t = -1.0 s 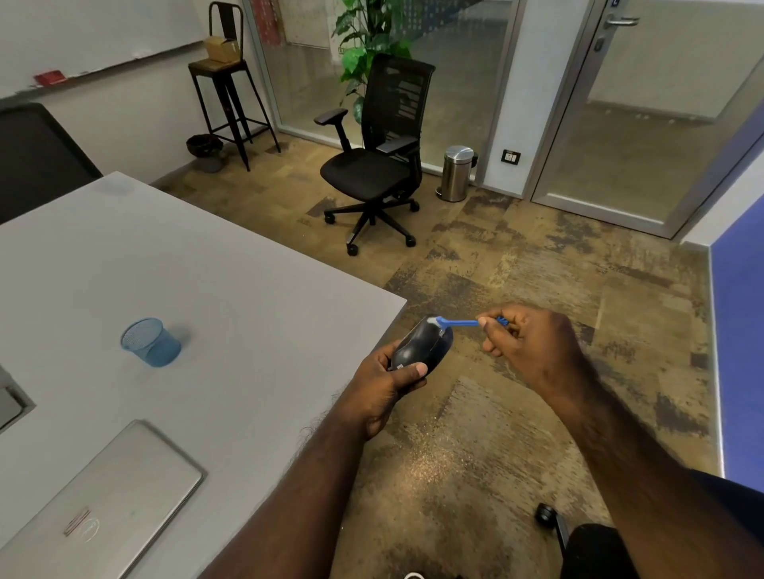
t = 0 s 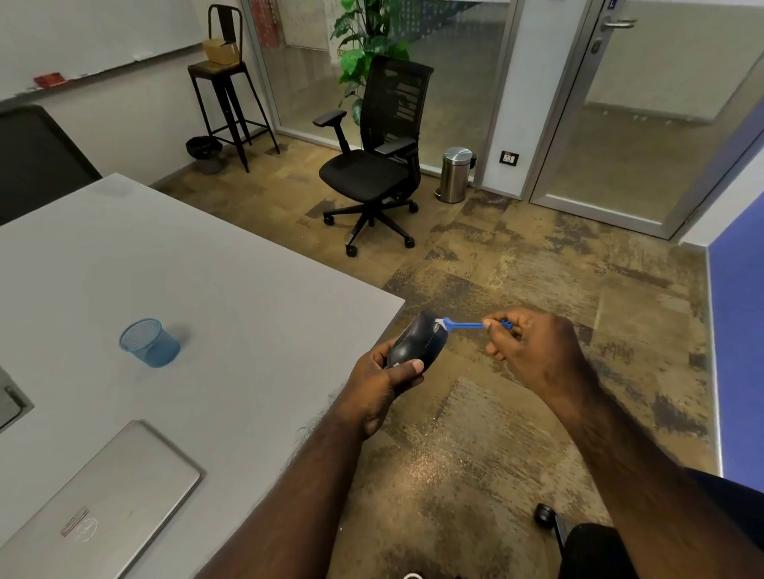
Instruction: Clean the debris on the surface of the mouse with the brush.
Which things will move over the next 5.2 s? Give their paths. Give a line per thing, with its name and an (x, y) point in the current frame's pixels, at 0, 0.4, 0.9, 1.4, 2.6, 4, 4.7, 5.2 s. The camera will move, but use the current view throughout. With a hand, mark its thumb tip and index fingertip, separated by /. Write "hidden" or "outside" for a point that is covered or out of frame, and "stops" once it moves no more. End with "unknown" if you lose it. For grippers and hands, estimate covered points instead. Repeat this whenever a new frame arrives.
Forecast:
black computer mouse: (418, 343) (411, 345) (408, 345) (412, 348) (403, 337) (413, 341) (415, 342) (396, 339)
small blue brush: (470, 326) (465, 332) (445, 354) (452, 327) (458, 328) (458, 310) (467, 300) (444, 325)
left hand: (422, 367)/(417, 344) (411, 356)/(412, 347) (404, 354)/(410, 354) (409, 360)/(413, 353) (393, 345)/(405, 346) (407, 358)/(411, 344) (410, 360)/(414, 349) (391, 355)/(397, 346)
right hand: (491, 320)/(485, 319) (483, 327)/(476, 325) (463, 351)/(453, 349) (470, 325)/(463, 323) (481, 325)/(472, 319) (476, 304)/(469, 304) (484, 297)/(477, 297) (461, 317)/(456, 323)

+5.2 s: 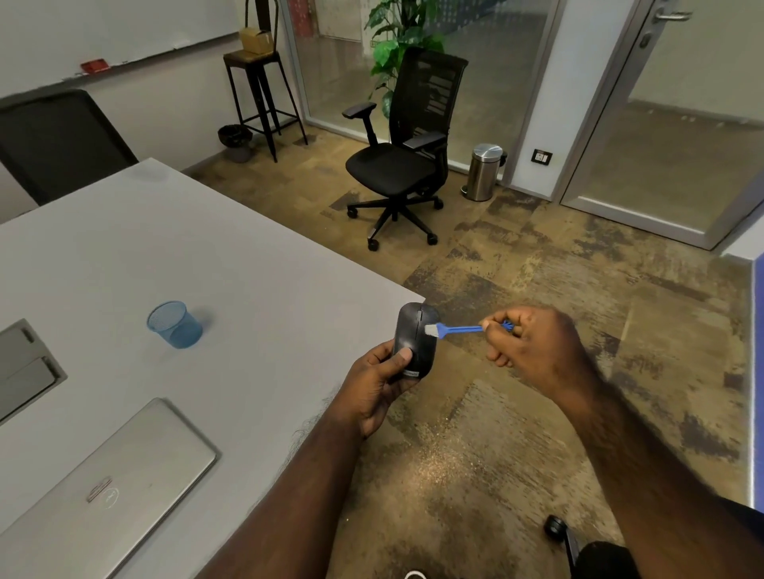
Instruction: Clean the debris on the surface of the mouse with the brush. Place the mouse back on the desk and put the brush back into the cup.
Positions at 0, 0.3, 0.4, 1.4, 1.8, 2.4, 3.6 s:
black computer mouse: (415, 339) (399, 337) (382, 339) (212, 372) (233, 380) stops
small blue brush: (467, 328) (448, 331) (464, 316) (225, 344) (239, 358) (243, 364) (165, 321)
left hand: (410, 355)/(416, 346) (395, 351)/(402, 345) (381, 352)/(386, 348) (211, 377)/(212, 377) (236, 384)/(235, 385) (240, 384)/(240, 390) (116, 457)/(100, 454)
right hand: (485, 321)/(480, 327) (467, 323)/(464, 329) (477, 309)/(472, 315) (237, 348)/(239, 351) (252, 358)/(249, 363) (256, 362)/(259, 369) (173, 311)/(169, 309)

